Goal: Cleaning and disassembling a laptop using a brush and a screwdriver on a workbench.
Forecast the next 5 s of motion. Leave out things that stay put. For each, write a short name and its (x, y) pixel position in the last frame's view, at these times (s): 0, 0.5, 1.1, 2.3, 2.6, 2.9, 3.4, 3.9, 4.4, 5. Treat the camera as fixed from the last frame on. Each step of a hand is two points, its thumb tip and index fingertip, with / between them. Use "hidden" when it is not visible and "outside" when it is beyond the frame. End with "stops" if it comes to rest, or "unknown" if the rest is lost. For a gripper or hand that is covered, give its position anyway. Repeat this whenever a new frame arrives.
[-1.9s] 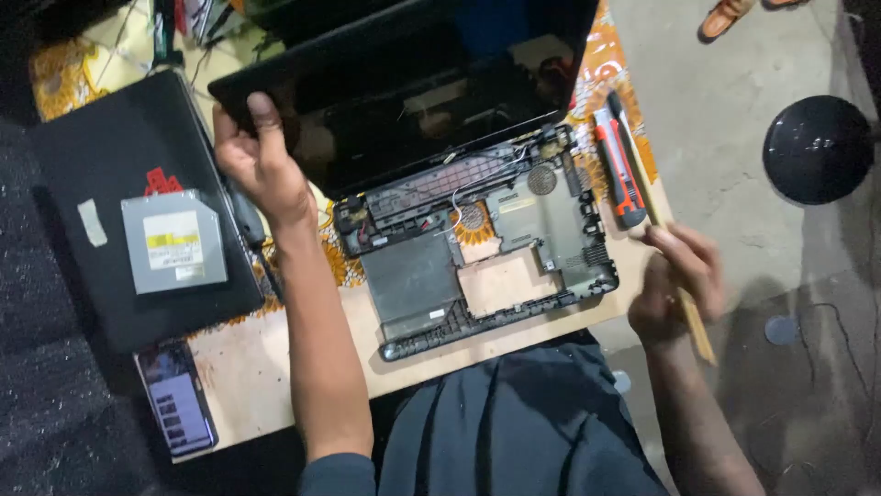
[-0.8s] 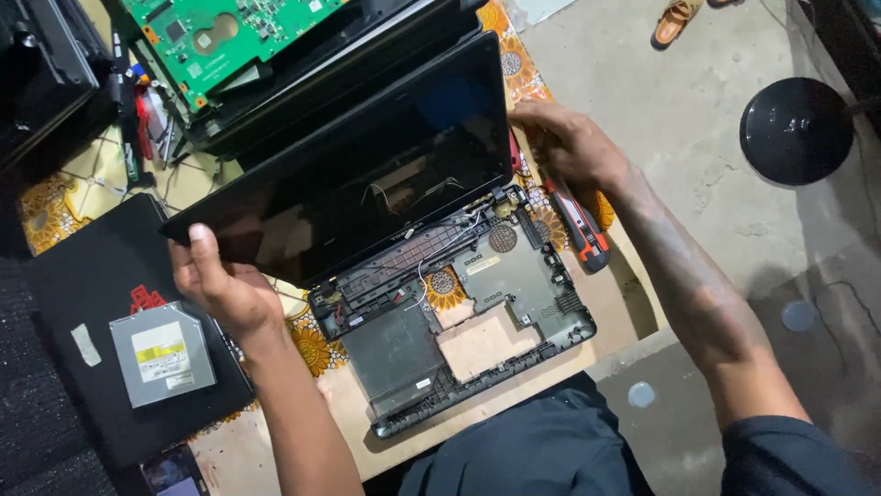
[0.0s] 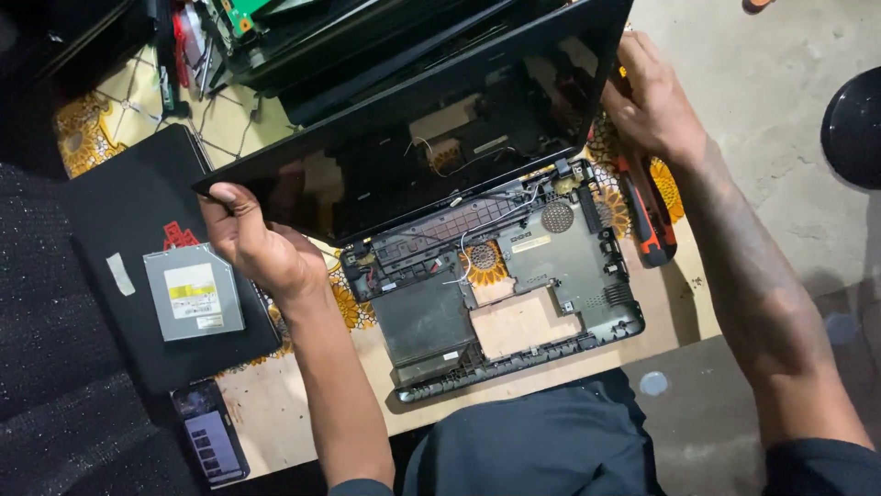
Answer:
black Toshiba laptop with stripped base: (457, 209) (448, 214) (455, 255) (449, 270) (452, 261) (452, 259) (450, 256) stops
left hand: (233, 195)/(232, 189) (193, 222)/(205, 237) (238, 244)/(229, 249) (293, 251)/(259, 230) (324, 271)/(304, 254) (333, 294)/(317, 279) (337, 302)/(340, 289) (335, 304)/(349, 288) (329, 303)/(335, 289) (328, 303)/(338, 288)
right hand: (600, 76)/(596, 55) (603, 86)/(597, 50) (613, 89)/(606, 58) (450, 316)/(440, 286) (444, 335)/(439, 307) (458, 335)/(442, 328) (457, 324)/(446, 305) (409, 322)/(406, 295) (399, 332)/(414, 329) (375, 377)/(378, 373)

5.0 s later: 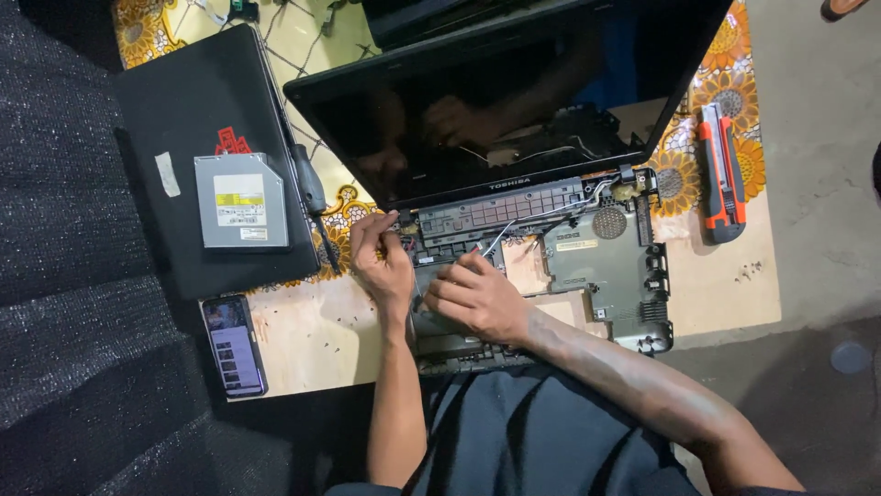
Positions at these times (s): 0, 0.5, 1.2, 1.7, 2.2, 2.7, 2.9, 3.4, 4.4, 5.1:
black Toshiba laptop with stripped base: (512, 197) (512, 197) (514, 197) (514, 196) (518, 198) (527, 203) (528, 204) (516, 207) (535, 244) (551, 226)
left hand: (383, 229)/(397, 214) (396, 230)/(396, 215) (406, 230)/(395, 217) (401, 225)/(395, 212) (404, 231)/(383, 210) (286, 95)/(267, 67) (294, 85)/(299, 54) (291, 144)/(295, 105) (305, 247)/(303, 239) (304, 218)/(316, 217)
right hand: (425, 305)/(427, 303) (426, 316)/(428, 307) (476, 268)/(497, 273) (510, 352)/(513, 344) (519, 368)/(524, 354) (523, 377)/(523, 357) (523, 376)/(522, 355) (520, 377)/(518, 353) (521, 377)/(527, 359) (561, 376)/(567, 373)

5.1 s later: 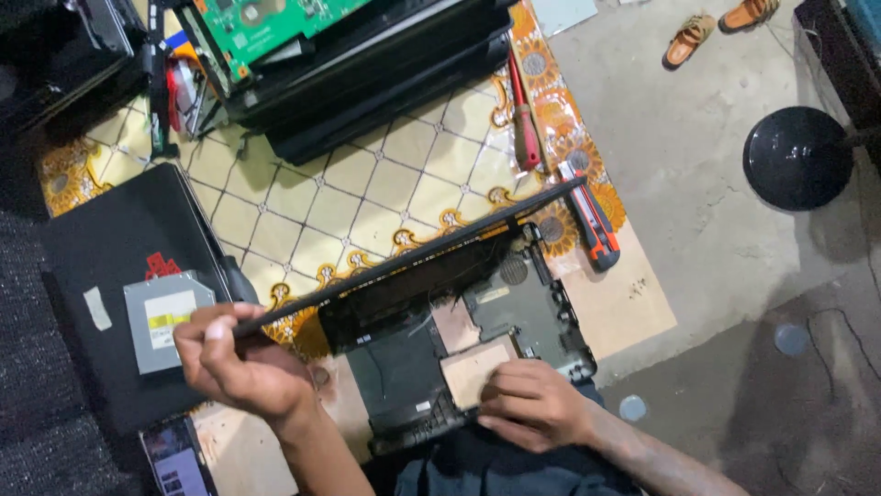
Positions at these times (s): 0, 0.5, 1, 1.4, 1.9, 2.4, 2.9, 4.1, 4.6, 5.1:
black Toshiba laptop with stripped base: (440, 289) (434, 289) (435, 290) (432, 297) (429, 292) (416, 286) (431, 298) (490, 295) (485, 302) (485, 306)
long wooden-handled brush: (531, 117) (531, 117) (531, 117) (526, 76) (531, 123) (407, 141) (439, 146) stops
red screwdriver: (522, 113) (522, 113) (520, 96) (532, 110) (595, 128) (460, 117) (654, 214) (635, 268) (633, 281) (639, 283)
left hand: (218, 328)/(231, 324) (222, 346)/(238, 349) (226, 345)/(242, 339) (234, 346)/(244, 348) (232, 338)/(244, 344) (297, 288)/(293, 284) (545, 198)/(518, 185) (576, 176)/(543, 178) (575, 178)/(548, 185) (572, 189)/(550, 187)
right hand: (478, 420)/(486, 416) (549, 149)/(556, 149) (504, 122)/(533, 104) (522, 127)/(541, 105) (602, 142)/(595, 130) (463, 115)/(458, 113) (662, 254)/(672, 204) (656, 295)/(645, 256) (637, 306)/(615, 294) (662, 309)/(651, 274)

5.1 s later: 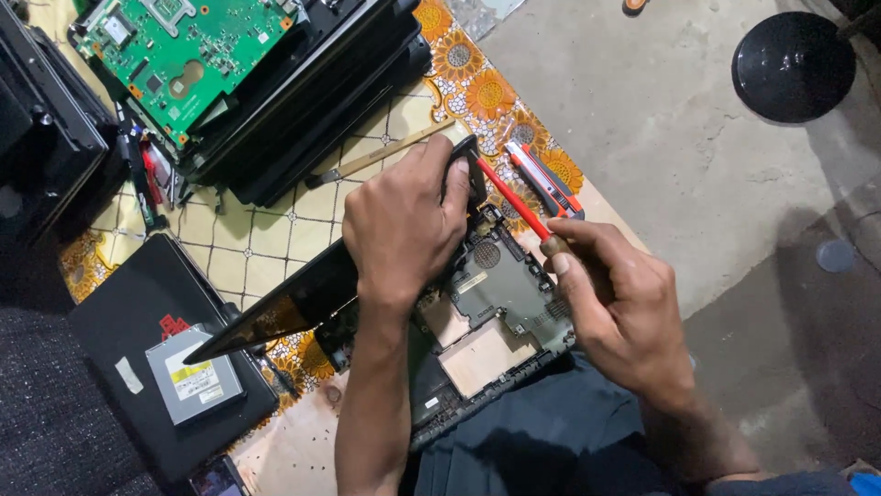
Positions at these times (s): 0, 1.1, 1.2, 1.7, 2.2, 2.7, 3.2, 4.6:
left hand: (461, 165)/(449, 168) (462, 172)/(452, 147) (471, 172)/(452, 132) (471, 160)/(460, 140) (467, 157)/(458, 144) stops
right hand: (568, 256)/(552, 225) (566, 262)/(563, 221) (562, 256)/(558, 230) (574, 244)/(585, 219) (572, 252)/(589, 226) (586, 252)/(603, 226) (580, 257)/(601, 227) (588, 264)/(599, 236)

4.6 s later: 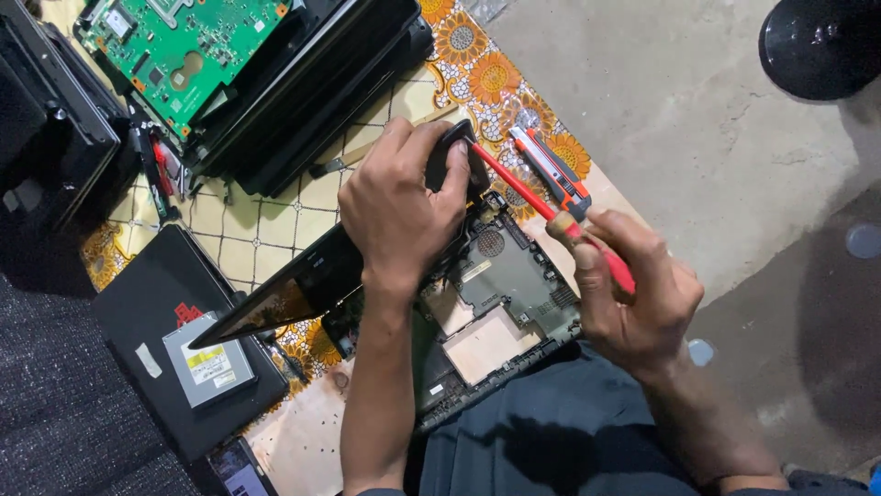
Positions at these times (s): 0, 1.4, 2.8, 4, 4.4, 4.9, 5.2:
red screwdriver: (555, 218) (581, 205) (441, 142) (438, 123) (439, 128) (486, 98) (487, 95)
left hand: (460, 144)/(446, 130) (460, 144)/(450, 122) (431, 175)/(440, 141) (422, 176)/(436, 141) (423, 172)/(434, 147) (431, 165)/(445, 126) (434, 171)/(445, 131)
right hand: (585, 249)/(597, 220) (595, 251)/(626, 214) (453, 133)/(468, 134) (459, 139)/(466, 144) (465, 144)/(468, 141) (466, 134)/(467, 148) (462, 131)/(462, 143)

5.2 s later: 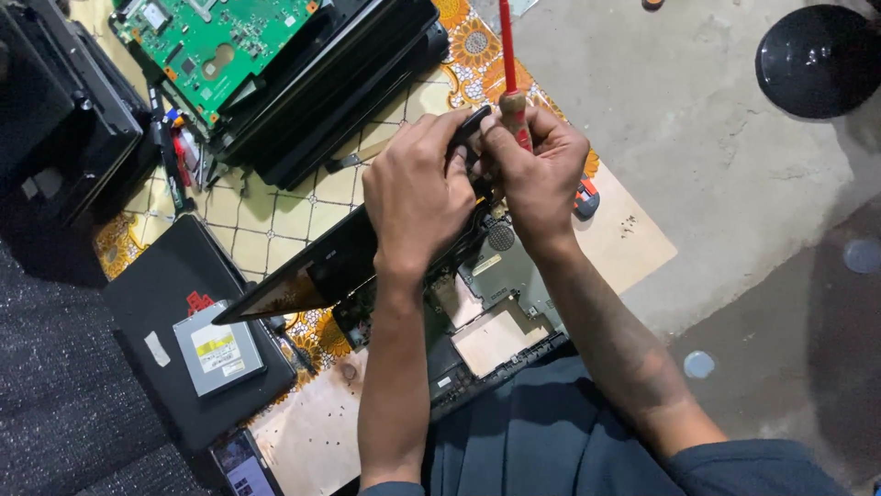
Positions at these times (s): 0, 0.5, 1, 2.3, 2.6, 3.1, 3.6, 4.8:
black Toshiba laptop with stripped base: (429, 265) (428, 265) (430, 264) (428, 268) (431, 267) (431, 271) (412, 268) (416, 269)
red screwdriver: (511, 85) (467, 113) (496, 92) (530, 110) (516, 118) (523, 93) (514, 97) hidden
left hand: (459, 155)/(470, 117) (455, 155)/(464, 129) (457, 150)/(473, 117) (466, 155)/(475, 111) (481, 153)/(495, 130) (479, 144)/(478, 138) (300, 363)/(303, 354) (361, 414)/(355, 403)
right hand: (486, 120)/(485, 131) (484, 123)/(486, 126) (488, 129)/(490, 130) (509, 140)/(513, 141) (496, 147)/(506, 151) (488, 121)/(490, 92) (489, 117)/(488, 105) (506, 133)/(507, 128)

